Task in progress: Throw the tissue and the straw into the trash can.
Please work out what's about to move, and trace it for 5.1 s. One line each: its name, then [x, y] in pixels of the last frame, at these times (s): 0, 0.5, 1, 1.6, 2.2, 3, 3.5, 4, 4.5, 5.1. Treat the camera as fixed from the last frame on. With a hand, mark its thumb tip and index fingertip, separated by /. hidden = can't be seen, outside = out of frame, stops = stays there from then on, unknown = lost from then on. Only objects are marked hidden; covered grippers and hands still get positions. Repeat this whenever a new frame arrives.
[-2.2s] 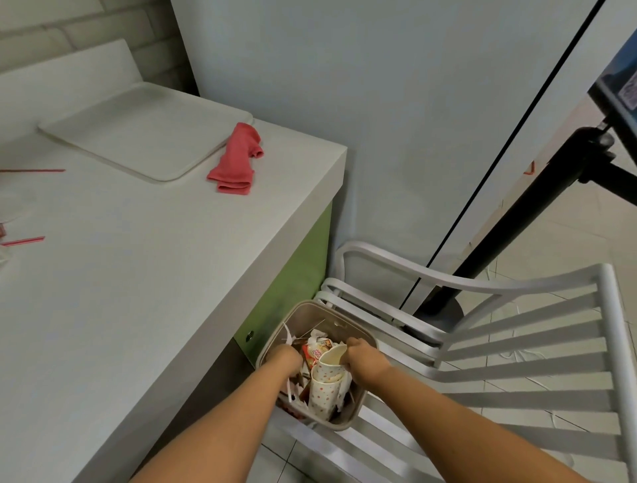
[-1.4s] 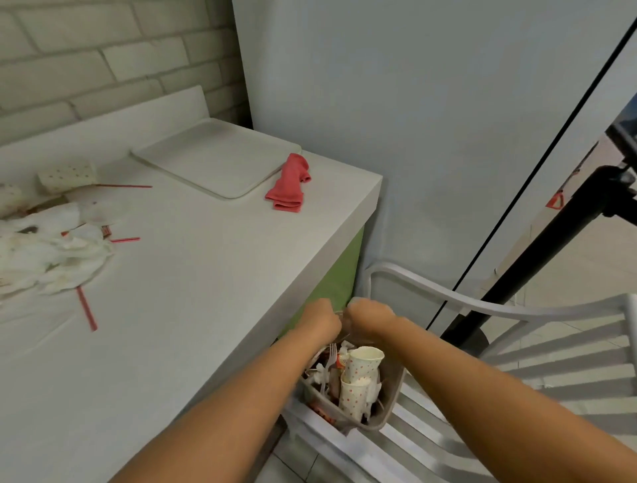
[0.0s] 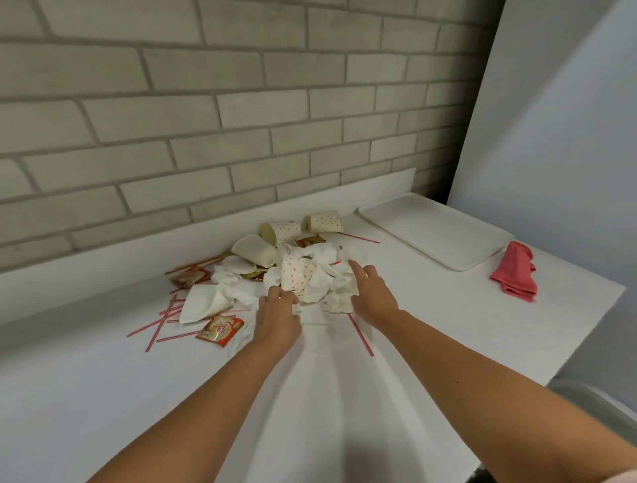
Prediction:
crumpled white tissue: [274, 279] [295, 275] [279, 248] [269, 255] [324, 267] [558, 370] [589, 465] outside outside outside
crumpled white tissue: [339, 296] [339, 296] [339, 296] [360, 290] [441, 311] [579, 347] outside outside outside outside
red straw: [360, 335] [360, 335] [360, 335] [360, 335] [371, 324] [569, 333] outside outside outside outside
left hand: [292, 310]/[296, 294] [303, 278]/[307, 273] [284, 251]/[290, 244] [275, 258]/[283, 253] [331, 267]/[332, 270] [545, 331]/[545, 368] [582, 452]/[572, 451] [566, 477]/[542, 449] [579, 457]/[557, 431] [507, 334]/[510, 333]
right hand: [360, 296]/[350, 259] [356, 247]/[355, 253] [310, 255]/[310, 262] [367, 290]/[363, 283] [391, 336]/[391, 336] [570, 341]/[561, 353] outside outside outside [529, 374]/[548, 388]

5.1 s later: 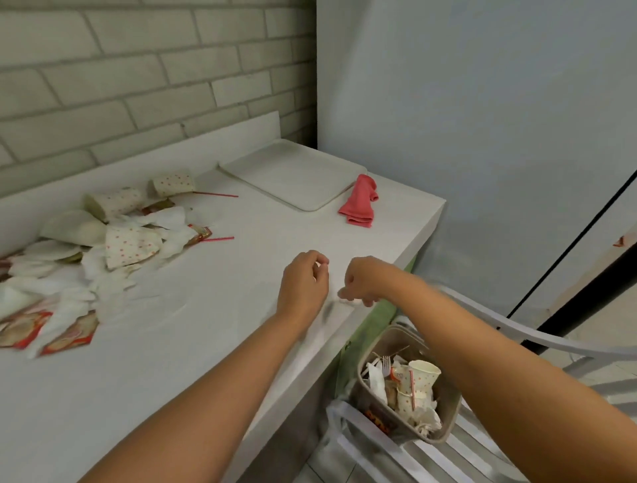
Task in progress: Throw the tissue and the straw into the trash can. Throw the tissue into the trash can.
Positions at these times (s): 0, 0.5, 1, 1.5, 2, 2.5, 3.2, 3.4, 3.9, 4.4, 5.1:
crumpled white tissue: [58, 304] [58, 304] [58, 304] [68, 281] outside [110, 276] [374, 286] [400, 315] [394, 392] [382, 382] [382, 382]
crumpled white tissue: [111, 289] [111, 289] [111, 289] [112, 292] [118, 298] [170, 277] [383, 248] [430, 288] [456, 375] [437, 394] [437, 394]
left hand: [320, 261]/[326, 259] [142, 291]/[156, 279] [80, 304]/[58, 269] [44, 281]/[52, 277] outside [90, 260]/[106, 268] [367, 270]/[369, 293] [395, 308]/[396, 311] [389, 371]/[384, 367] [395, 352]/[389, 345] [294, 270]/[296, 259]
right hand: [343, 291]/[355, 300] [181, 305]/[176, 290] [137, 310]/[114, 286] [127, 306]/[125, 302] [114, 300]/[111, 292] [162, 275]/[169, 281] [386, 246]/[384, 255] [433, 274]/[427, 279] [461, 370]/[464, 367] [452, 365]/[456, 376] [310, 285]/[319, 290]

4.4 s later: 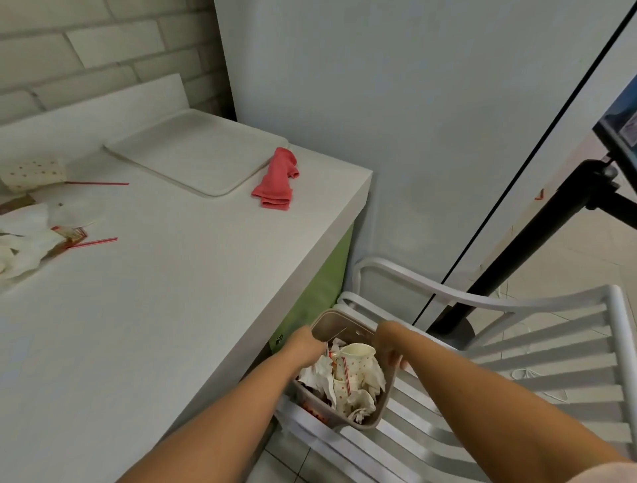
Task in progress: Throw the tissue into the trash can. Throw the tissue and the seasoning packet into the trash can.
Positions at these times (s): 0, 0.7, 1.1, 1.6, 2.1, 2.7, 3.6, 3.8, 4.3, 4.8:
orange seasoning packet: outside outside outside outside outside outside [148, 281] [248, 281] [365, 303] [394, 357]
orange seasoning packet: outside outside outside outside outside outside [151, 289] [250, 286] [368, 309] [396, 360]
folded white paper: outside outside outside outside outside outside [82, 243] [199, 249] [329, 307] [336, 332]
left hand: [322, 344]/[318, 336] [180, 276]/[184, 261] outside outside outside outside [18, 244]/[18, 244] [157, 250]/[148, 248] [311, 307]/[317, 292] [329, 334]/[335, 312]
right hand: [381, 348]/[386, 358] [201, 293]/[216, 295] [32, 356]/[38, 345] outside outside outside [136, 281]/[131, 275] [237, 277]/[237, 270] [362, 297]/[362, 289] [390, 340]/[394, 332]

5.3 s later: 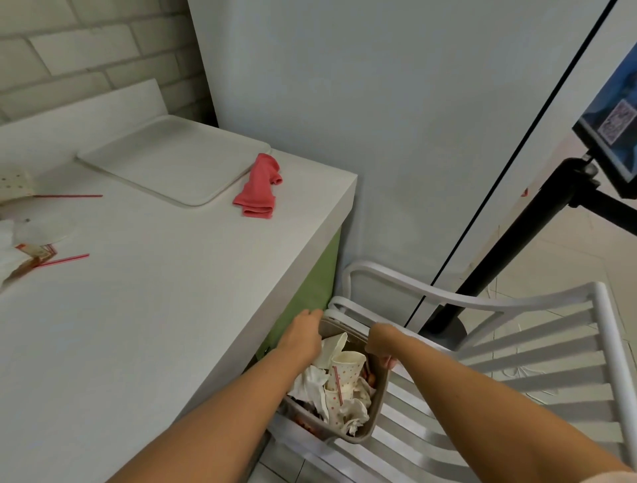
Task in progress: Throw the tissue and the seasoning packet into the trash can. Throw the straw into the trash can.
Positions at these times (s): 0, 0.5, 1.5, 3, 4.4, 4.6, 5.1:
bunch of red straws: outside outside outside outside outside [81, 335] [294, 316]
bunch of red straws: outside outside outside outside outside [130, 327] [322, 313]
left hand: [314, 330]/[322, 312] [269, 266]/[273, 257] outside outside outside [76, 341]/[96, 357] [283, 335]/[292, 342]
right hand: [374, 348]/[377, 352] [281, 292]/[289, 304] outside outside [79, 360]/[64, 371] [193, 332]/[176, 342] [345, 318]/[346, 328]

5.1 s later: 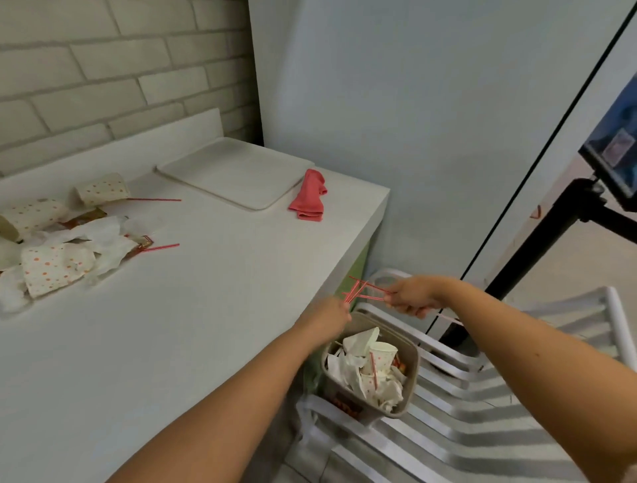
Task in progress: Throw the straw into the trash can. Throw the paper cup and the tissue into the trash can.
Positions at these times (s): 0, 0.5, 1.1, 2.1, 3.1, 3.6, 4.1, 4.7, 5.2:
bunch of red straws: [353, 292] [350, 382] [360, 384] [351, 377] stops
bunch of red straws: [373, 293] [382, 370] [390, 389] stops
crushed dotted paper cup: [56, 268] [56, 268] [56, 268] [56, 268] [56, 268] [56, 268] [29, 256] [22, 262] outside
crumpled white tissue: [12, 290] [12, 290] [12, 290] [12, 290] [12, 290] [21, 281] outside outside outside
crumpled white tissue: [110, 247] [110, 247] [110, 247] [110, 247] [110, 247] [110, 247] [110, 247] [110, 247] [65, 242]
left hand: [343, 308]/[347, 317] [341, 374]/[357, 368] [355, 349]/[362, 352] [303, 265]/[308, 274] outside [23, 292]/[25, 274] outside outside outside
right hand: [389, 300]/[391, 307] [403, 360]/[403, 361] [401, 368]/[387, 357] [321, 285]/[330, 281] [82, 289]/[75, 274] [71, 259]/[85, 250] [61, 248]/[64, 251] [45, 246]/[55, 260] [87, 242]/[86, 242]

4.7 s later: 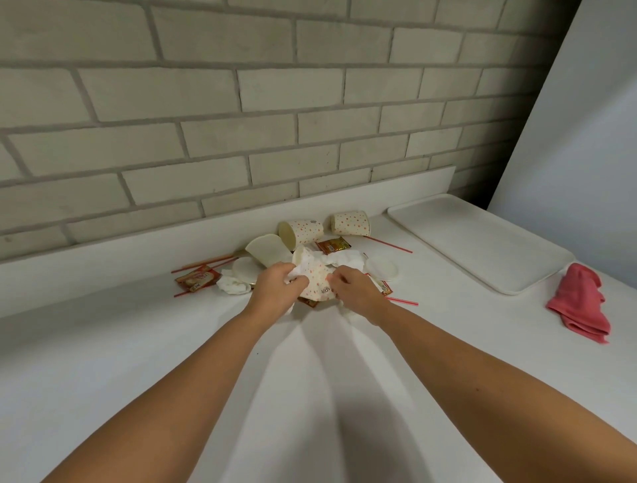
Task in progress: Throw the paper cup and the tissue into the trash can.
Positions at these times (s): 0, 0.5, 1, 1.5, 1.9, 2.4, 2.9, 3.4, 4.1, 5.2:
crushed dotted paper cup: [315, 281] [272, 240] [266, 242] [277, 240] [344, 233] [583, 315] outside outside outside outside
crumpled white tissue: [297, 273] [254, 239] [249, 242] [260, 239] [326, 229] [563, 288] outside outside outside outside
crumpled white tissue: [349, 261] [334, 270] [316, 265] [325, 252] [397, 258] outside outside outside outside hidden
left hand: [308, 274]/[297, 285] [255, 241]/[254, 250] [251, 245]/[248, 253] [262, 241]/[258, 250] [327, 231]/[325, 232] [552, 293]/[542, 303] outside outside outside outside
right hand: [331, 273]/[333, 287] [351, 276]/[355, 278] [332, 273]/[332, 269] [339, 251]/[337, 252] [409, 245]/[404, 254] [617, 297]/[597, 300] outside outside outside outside

